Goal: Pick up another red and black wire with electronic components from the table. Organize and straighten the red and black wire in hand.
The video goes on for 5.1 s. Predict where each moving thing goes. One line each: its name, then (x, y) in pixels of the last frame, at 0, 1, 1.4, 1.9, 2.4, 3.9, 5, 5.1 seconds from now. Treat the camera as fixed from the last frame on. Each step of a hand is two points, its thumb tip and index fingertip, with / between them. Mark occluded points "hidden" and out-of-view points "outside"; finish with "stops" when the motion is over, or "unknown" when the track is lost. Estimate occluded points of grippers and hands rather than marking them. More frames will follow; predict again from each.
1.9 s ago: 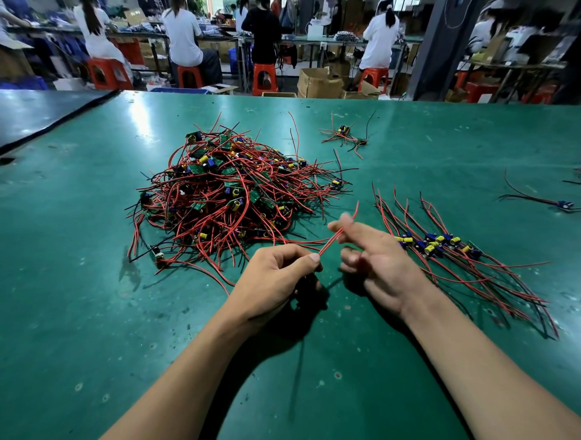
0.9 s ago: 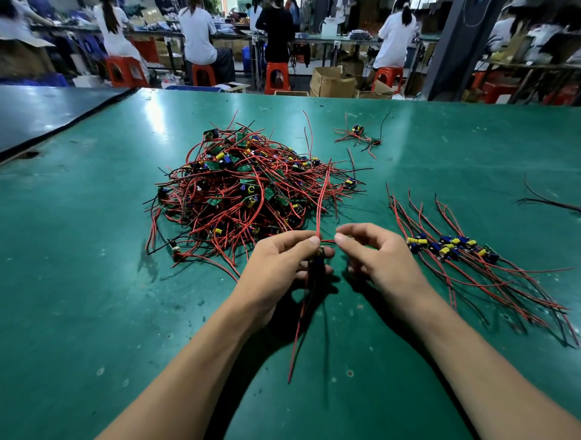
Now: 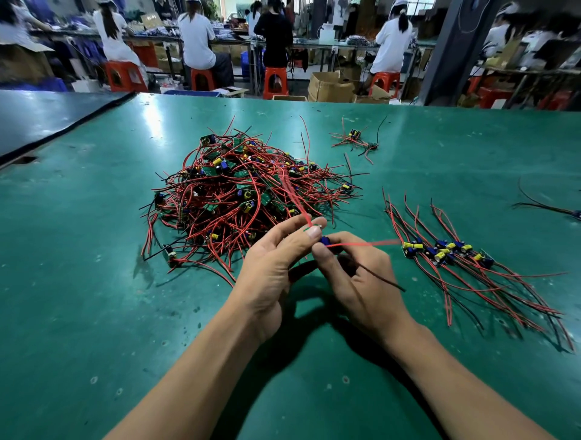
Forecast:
small circuit module with red and black wires: (321, 239) (331, 257) (337, 263) (334, 279) (332, 281) (326, 305) (392, 227) (412, 232)
left hand: (317, 232)/(314, 218) (322, 244)/(326, 251) (334, 270)/(331, 260) (334, 264)/(332, 267) (331, 269)/(334, 270) (344, 288)/(349, 300) (299, 224)/(329, 241) (302, 226)/(332, 248)
right hand: (317, 242)/(313, 250) (326, 241)/(306, 242) (328, 240)/(327, 249) (328, 241)/(310, 250) (323, 246)/(326, 260) (375, 212)/(374, 236) (377, 225)/(384, 213) (394, 228)/(406, 215)

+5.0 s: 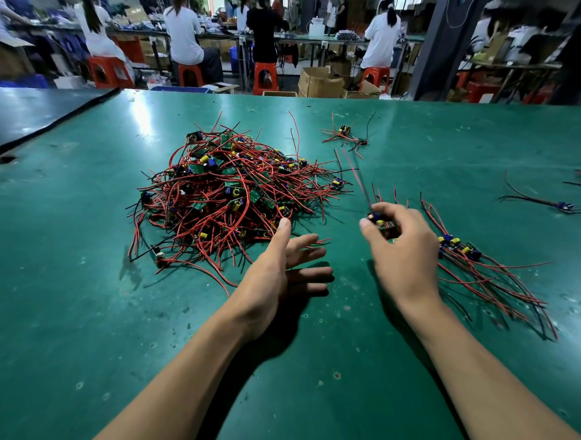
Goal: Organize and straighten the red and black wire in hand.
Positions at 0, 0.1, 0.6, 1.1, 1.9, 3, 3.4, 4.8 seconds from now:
small circuit module with red and black wires: (382, 223) (403, 228) stops
small circuit module with red and black wires: hidden hidden hidden hidden (302, 219) (301, 235) (316, 239) (319, 249)
left hand: (290, 222)/(321, 238) (293, 223)/(323, 245) (291, 242)/(286, 241) (298, 248)/(302, 244) (339, 278)/(341, 269) (299, 227)/(315, 237) (301, 225)/(319, 238) (308, 241)/(305, 239)
right hand: (369, 221)/(375, 209) (385, 223)/(396, 210) (357, 240)/(366, 228) (327, 249)/(324, 244) (324, 234)/(313, 231) (310, 267)/(305, 229) (316, 238)/(308, 232) (329, 259)/(311, 247)

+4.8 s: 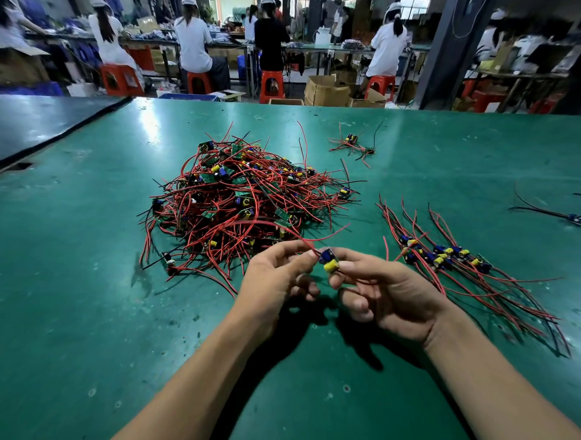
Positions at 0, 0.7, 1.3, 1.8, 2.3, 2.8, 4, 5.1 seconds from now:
small circuit module with red and black wires: (329, 260) (335, 268) (334, 286) (334, 293) (330, 293) (322, 294) (319, 294) (320, 299)
left hand: (317, 252)/(314, 249) (329, 274)/(333, 260) (344, 282)/(342, 278) (333, 281)/(342, 281) (337, 284)/(335, 288) (335, 286)/(333, 288) (330, 276)/(337, 282) (336, 283)/(337, 292)
right hand: (339, 271)/(321, 258) (347, 253)/(340, 254) (325, 261)/(313, 259) (326, 263)/(309, 258) (322, 271)/(311, 265) (350, 242)/(341, 242) (331, 261)/(321, 258) (381, 222)/(380, 237)

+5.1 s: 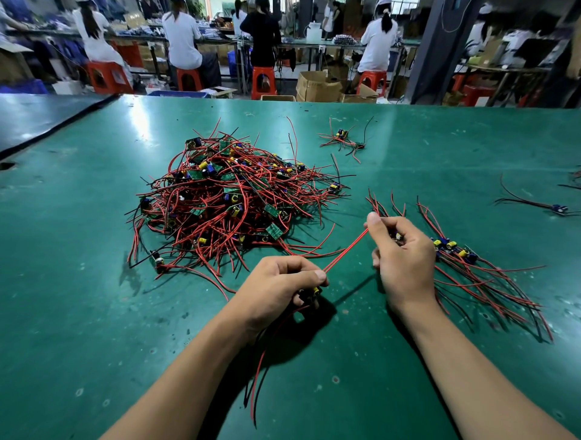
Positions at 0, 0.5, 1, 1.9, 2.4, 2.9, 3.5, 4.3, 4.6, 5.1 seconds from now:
small circuit module with red and black wires: (310, 293) (309, 293) (313, 284) (310, 247) (337, 232) (331, 232) (311, 236) (324, 288) (322, 288) (317, 287)
left hand: (326, 276)/(326, 285) (324, 276)/(326, 284) (313, 253)/(326, 268) (304, 249)/(304, 236) (310, 256)/(310, 244) (324, 250)/(325, 234) (294, 234)/(304, 228) (330, 268)/(337, 275) (324, 265)/(333, 268) (321, 266)/(324, 280)
right hand: (370, 215)/(369, 231) (372, 217)/(370, 233) (383, 206)/(353, 223) (320, 256)/(306, 255) (335, 256)/(325, 240) (319, 242)/(325, 240) (304, 264)/(304, 253) (321, 249)/(306, 255) (318, 252)/(308, 256) (321, 247)/(325, 251)

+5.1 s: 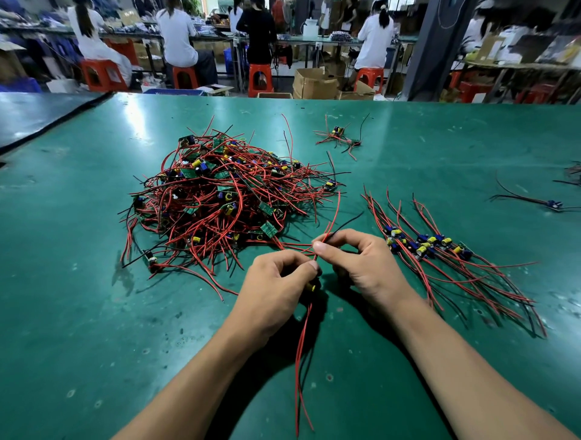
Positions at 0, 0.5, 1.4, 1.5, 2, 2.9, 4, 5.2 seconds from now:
small circuit module with red and black wires: (311, 285) (310, 291) (306, 282) (307, 282) (299, 281) (308, 282) (307, 285) (310, 289)
left hand: (315, 264)/(318, 278) (321, 268)/(323, 281) (313, 261)/(324, 263) (312, 261)/(325, 262) (310, 259)/(320, 267) (318, 259)/(325, 269) (318, 264)/(323, 275) (321, 271)/(327, 280)
right hand: (315, 244)/(319, 248) (354, 220)/(365, 223) (313, 250)/(303, 244) (308, 253)/(299, 248) (320, 244)/(313, 236) (322, 240)/(314, 241) (350, 217)/(349, 219) (366, 215)/(362, 224)

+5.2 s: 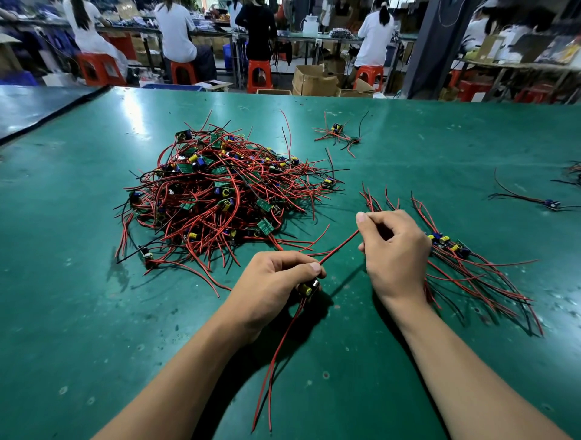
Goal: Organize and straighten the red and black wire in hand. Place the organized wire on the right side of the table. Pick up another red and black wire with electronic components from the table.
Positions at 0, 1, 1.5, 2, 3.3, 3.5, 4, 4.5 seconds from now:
small circuit module with red and black wires: (308, 287) (301, 269) (329, 240) (392, 232) (389, 240) stops
small green circuit module with red and black wires: (265, 226) (265, 226) (265, 226) (265, 226) (267, 237) (266, 235) (307, 217) (310, 267)
left hand: (319, 268)/(325, 278) (286, 226)/(314, 246) (265, 218)/(307, 223) (279, 240)/(280, 229) (295, 244)/(305, 241) (293, 243)/(302, 240) (292, 244)/(290, 244) (318, 252)/(318, 253)
right hand: (364, 213)/(361, 222) (342, 214)/(347, 235) (323, 238)/(340, 240) (374, 225)/(378, 217) (318, 248)/(327, 237) (307, 252)/(304, 228) (354, 209)/(338, 208) (319, 233)/(313, 241)

